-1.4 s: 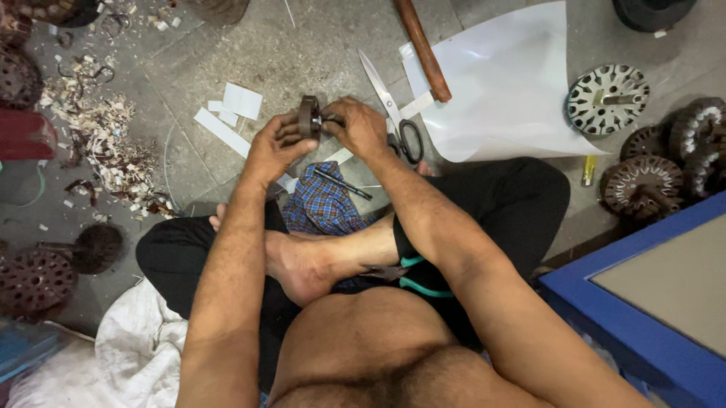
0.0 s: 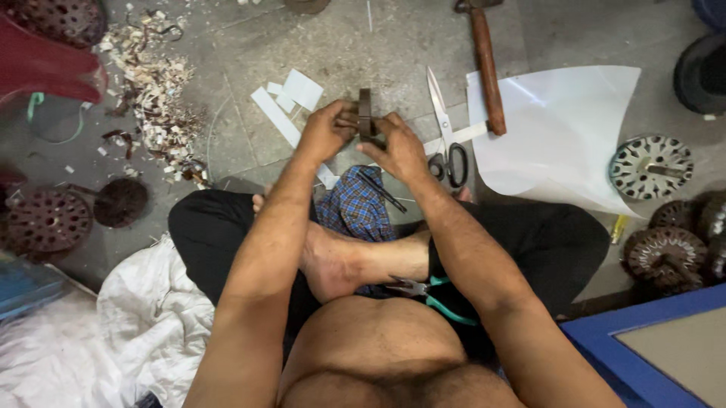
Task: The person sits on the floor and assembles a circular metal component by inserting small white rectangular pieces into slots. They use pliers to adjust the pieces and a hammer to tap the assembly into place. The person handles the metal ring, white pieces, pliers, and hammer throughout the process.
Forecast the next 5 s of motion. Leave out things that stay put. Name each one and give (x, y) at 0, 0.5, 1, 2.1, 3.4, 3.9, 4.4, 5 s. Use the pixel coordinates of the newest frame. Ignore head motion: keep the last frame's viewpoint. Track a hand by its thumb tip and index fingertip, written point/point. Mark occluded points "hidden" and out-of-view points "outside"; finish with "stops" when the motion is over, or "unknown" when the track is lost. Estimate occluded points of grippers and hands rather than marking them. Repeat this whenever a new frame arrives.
dark metal ring: (365, 116) (380, 100) (377, 109) stops
small white rectangular piece: hidden (329, 122) (249, 208) (290, 319) (397, 309) (362, 263) (368, 215) (396, 210)
left hand: (350, 133)/(356, 109) (319, 124)/(325, 104) (243, 216)/(239, 204) (296, 317)/(292, 311) (380, 322)/(389, 308) (358, 266)/(357, 252) (266, 118)/(238, 78) (257, 91)/(256, 77)
right hand: (362, 149)/(374, 125) (371, 130)/(388, 116) (396, 219)/(399, 206) (455, 169)/(460, 163) (410, 308)/(414, 301) (374, 264)/(378, 259) (376, 217)/(380, 211) (396, 210)/(397, 206)

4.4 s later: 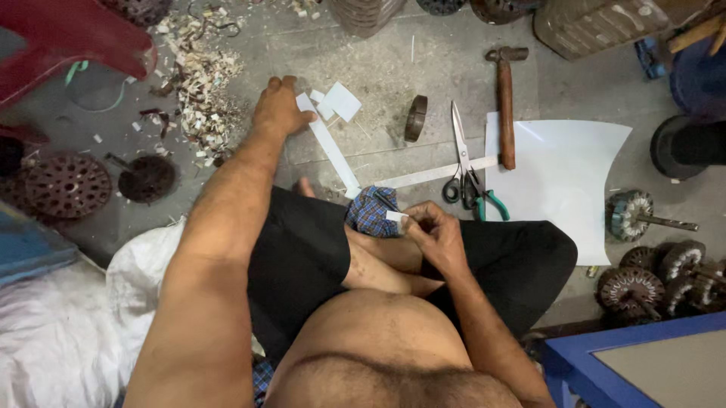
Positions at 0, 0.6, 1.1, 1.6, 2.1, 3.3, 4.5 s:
small white rectangular piece: (396, 218) (425, 216) (372, 243) (380, 261) (385, 269) (383, 269) (391, 267)
long white strip: (328, 145) (336, 125) (357, 236) (365, 256) (380, 264) stops
left hand: (311, 118)/(293, 78) (320, 89)/(324, 77) (346, 264)/(360, 229) (369, 268)/(369, 242) (368, 270)/(382, 254) (365, 267)/(373, 255) (365, 260)/(369, 250)
right hand: (404, 220)/(408, 216) (425, 215)/(426, 213) (383, 249)/(389, 231) (383, 268)/(384, 240) (391, 269)/(394, 250) (386, 268)/(388, 257) (398, 263)/(395, 249)

